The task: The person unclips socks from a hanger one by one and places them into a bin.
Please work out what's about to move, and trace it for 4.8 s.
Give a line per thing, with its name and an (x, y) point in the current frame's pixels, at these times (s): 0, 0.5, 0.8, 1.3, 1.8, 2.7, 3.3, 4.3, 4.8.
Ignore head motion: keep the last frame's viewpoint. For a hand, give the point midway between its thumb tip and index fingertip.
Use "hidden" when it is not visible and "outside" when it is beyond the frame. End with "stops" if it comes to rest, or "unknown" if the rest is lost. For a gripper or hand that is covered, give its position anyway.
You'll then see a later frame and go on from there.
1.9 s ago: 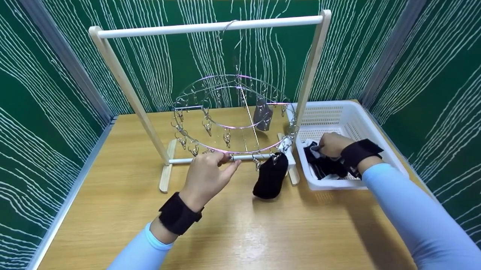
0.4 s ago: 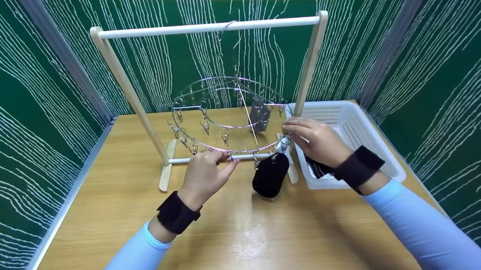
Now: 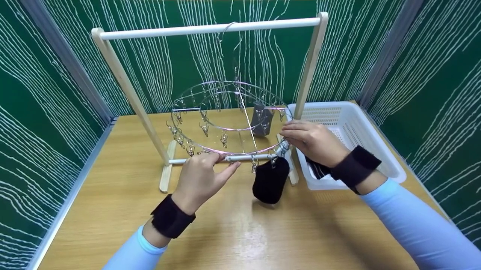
left hand: (242, 162) (242, 158) (243, 150) (227, 147) (216, 143) (230, 156) (247, 164) (246, 168) (244, 167)
right hand: (293, 134) (292, 133) (291, 134) (289, 137) (285, 139) (284, 145) (284, 145) (288, 143) (282, 171)

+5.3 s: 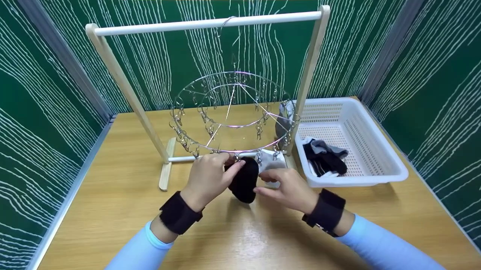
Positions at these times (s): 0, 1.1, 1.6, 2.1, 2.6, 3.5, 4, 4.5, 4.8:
black sock: (244, 181) (244, 184) (245, 186) (254, 195) (277, 182) (338, 129) (341, 129) (328, 158) (328, 159)
right hand: (267, 183) (261, 183) (259, 187) (278, 196) (301, 182) (358, 127) (351, 126) (334, 153) (330, 151)

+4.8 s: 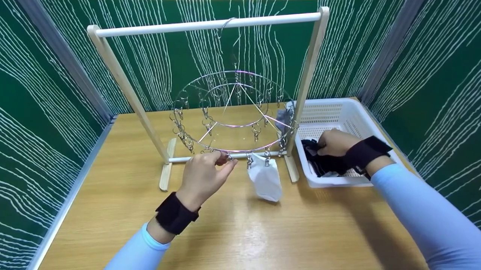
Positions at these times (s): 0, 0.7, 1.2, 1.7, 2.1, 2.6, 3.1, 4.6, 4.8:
left hand: (241, 159) (239, 159) (236, 160) (229, 159) (229, 146) (217, 139) (211, 138) (246, 160) (245, 161)
right hand: (330, 151) (311, 123) (297, 127) (297, 126) (296, 128) (291, 135) (283, 140) stops

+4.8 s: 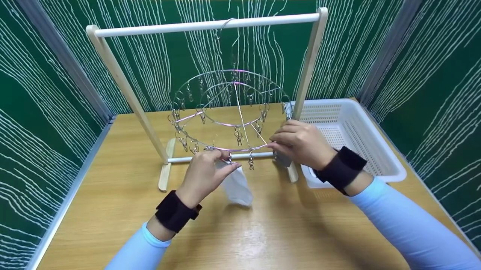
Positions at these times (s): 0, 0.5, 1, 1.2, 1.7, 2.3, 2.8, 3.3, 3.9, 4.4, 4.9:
white sock: (236, 185) (236, 185) (236, 185) (236, 185) (236, 185) (239, 185) (240, 186) (242, 186) (251, 187) (272, 186) (306, 159)
right hand: (279, 143) (286, 141) (287, 159) (280, 167) (260, 179) (251, 181) (252, 184) (256, 187) (270, 190) (288, 187) (321, 157)

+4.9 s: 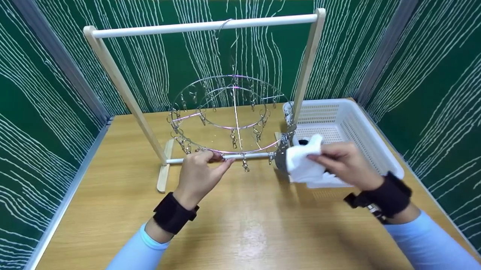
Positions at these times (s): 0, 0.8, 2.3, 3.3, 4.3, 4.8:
white sock: (304, 160) (337, 129) (331, 155) hidden hidden hidden
left hand: (238, 158) (238, 158) (236, 158) (227, 157) (225, 149) (242, 152)
right hand: (320, 157) (350, 123) (325, 147) (297, 130) (289, 136) (281, 141)

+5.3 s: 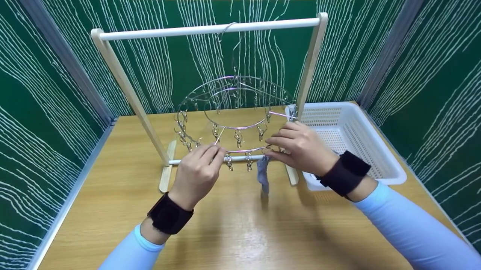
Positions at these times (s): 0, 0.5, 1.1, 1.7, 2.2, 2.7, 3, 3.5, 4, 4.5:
left hand: (232, 148) (220, 144) (219, 145) (255, 164) stops
right hand: (276, 148) (282, 145) (280, 146) (278, 146) (278, 146) (277, 147) (277, 147) (281, 146) (281, 168) (265, 175)

